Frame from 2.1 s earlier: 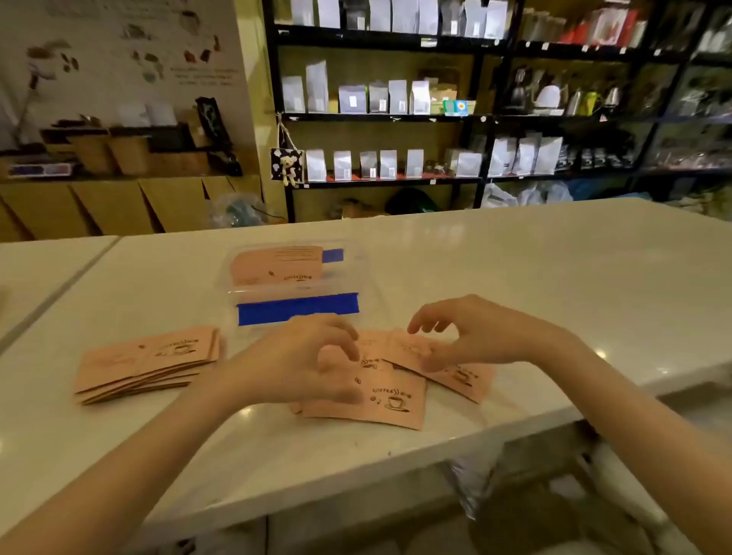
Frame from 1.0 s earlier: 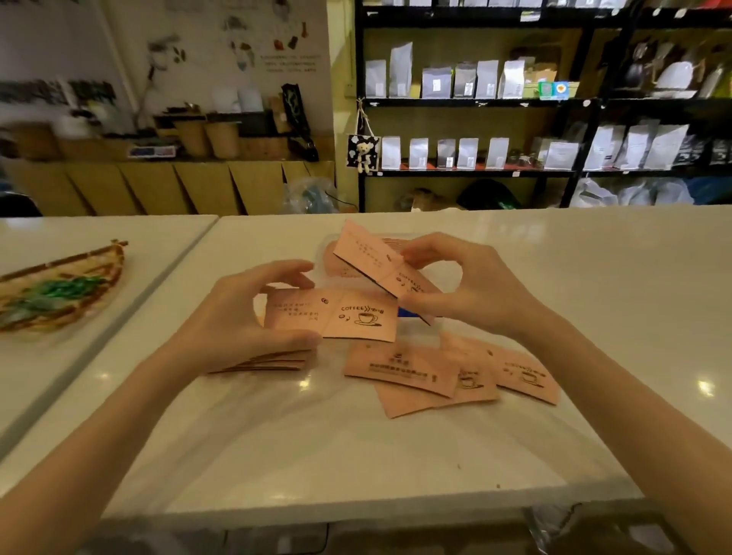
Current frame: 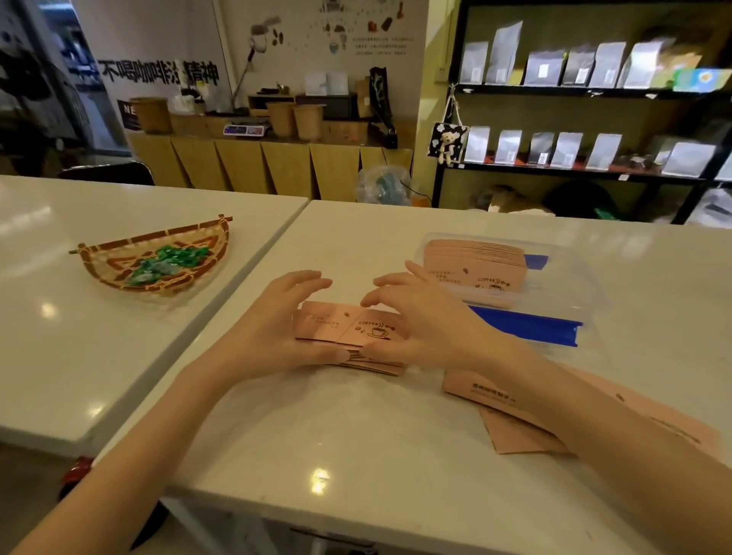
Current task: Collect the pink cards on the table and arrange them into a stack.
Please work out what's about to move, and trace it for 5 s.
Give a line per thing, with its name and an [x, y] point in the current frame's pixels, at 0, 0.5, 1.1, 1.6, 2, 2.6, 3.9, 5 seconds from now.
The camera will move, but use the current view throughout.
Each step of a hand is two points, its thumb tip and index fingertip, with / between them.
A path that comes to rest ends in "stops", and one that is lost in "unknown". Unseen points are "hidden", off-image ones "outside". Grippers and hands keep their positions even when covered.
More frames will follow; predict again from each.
pink card with logo and text: [494, 392] [494, 392] [487, 377] [493, 370] [477, 331] [368, 308] hidden hidden
pink card with coffee cup print: [646, 412] [646, 412] [646, 412] [670, 387] [701, 337] [481, 255] [339, 322] [339, 322]
pink card with coffee cup print: [526, 435] [526, 435] [526, 435] [526, 435] [526, 435] [526, 435] [526, 435] [531, 395]
left hand: [352, 352]/[340, 272] [547, 413]/[561, 328] [503, 413]/[521, 365] [512, 403]/[519, 355] [500, 364]/[516, 297] [377, 330]/[366, 257] [486, 357]/[488, 275] [531, 432]/[518, 357]
right hand: [358, 342]/[351, 298] [555, 355]/[540, 317] [656, 449]/[631, 391] [685, 410]/[665, 367] [712, 356]/[689, 320] [494, 277]/[495, 245] [472, 323]/[461, 285] [571, 431]/[557, 369]

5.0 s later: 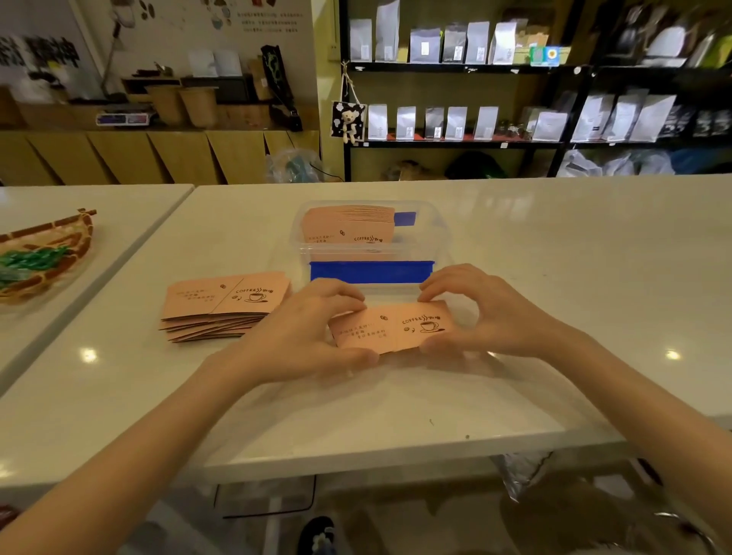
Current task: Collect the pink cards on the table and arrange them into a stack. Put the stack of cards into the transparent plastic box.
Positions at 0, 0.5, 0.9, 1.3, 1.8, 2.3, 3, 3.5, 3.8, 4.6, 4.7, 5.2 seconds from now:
stack of pink cards: [222, 311] [222, 311] [222, 311] [222, 311] [225, 309] [223, 315] [314, 285] [357, 310] [362, 312] [361, 302] stops
pink card with coffee cup print: [391, 326] [278, 266] [219, 289] [221, 298] [231, 305] [226, 314] [318, 301] [359, 327] [363, 333] [362, 321] stops
left hand: [385, 354]/[380, 297] [253, 292]/[265, 233] [183, 319]/[209, 266] [198, 285]/[216, 252] [199, 312]/[222, 296] [193, 326]/[212, 297] [294, 303]/[296, 257] [339, 326]/[340, 281] [336, 338]/[331, 274] [342, 327]/[328, 273] [338, 324]/[324, 263] [333, 325]/[334, 279]
right hand: [416, 346]/[410, 301] [292, 288]/[301, 246] [227, 304]/[241, 266] [228, 272]/[232, 256] [234, 308]/[240, 295] [231, 323]/[238, 302] [333, 302]/[325, 254] [374, 329]/[370, 268] [384, 338]/[385, 261] [376, 319]/[383, 255] [377, 322]/[391, 255] [390, 313]/[381, 273]

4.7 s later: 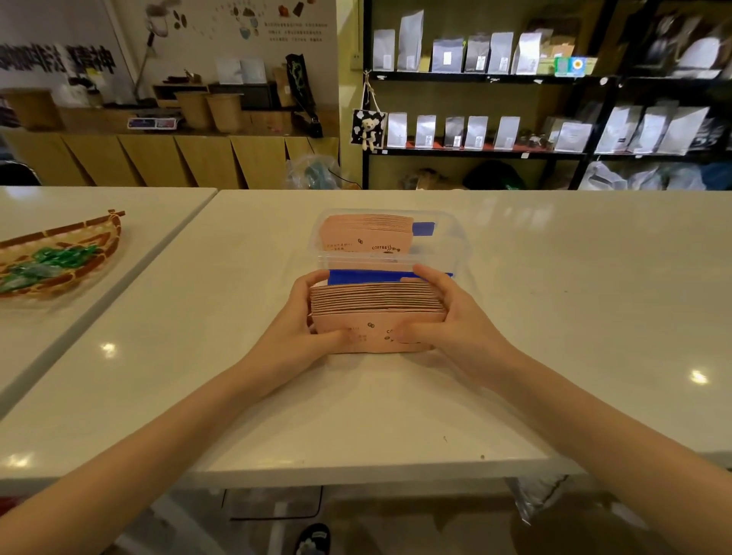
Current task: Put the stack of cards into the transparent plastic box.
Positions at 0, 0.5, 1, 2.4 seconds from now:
stack of pink cards: [377, 316] [374, 316] [374, 286] [367, 251]
pink card with coffee cup print: [377, 332] [374, 330] [373, 296] [366, 259]
left hand: [352, 333]/[341, 272] [347, 334]/[350, 288] [345, 300]/[358, 263] [342, 254]/[354, 232]
right hand: [392, 333]/[408, 266] [405, 325]/[398, 284] [412, 295]/[401, 264] [385, 253]/[383, 232]

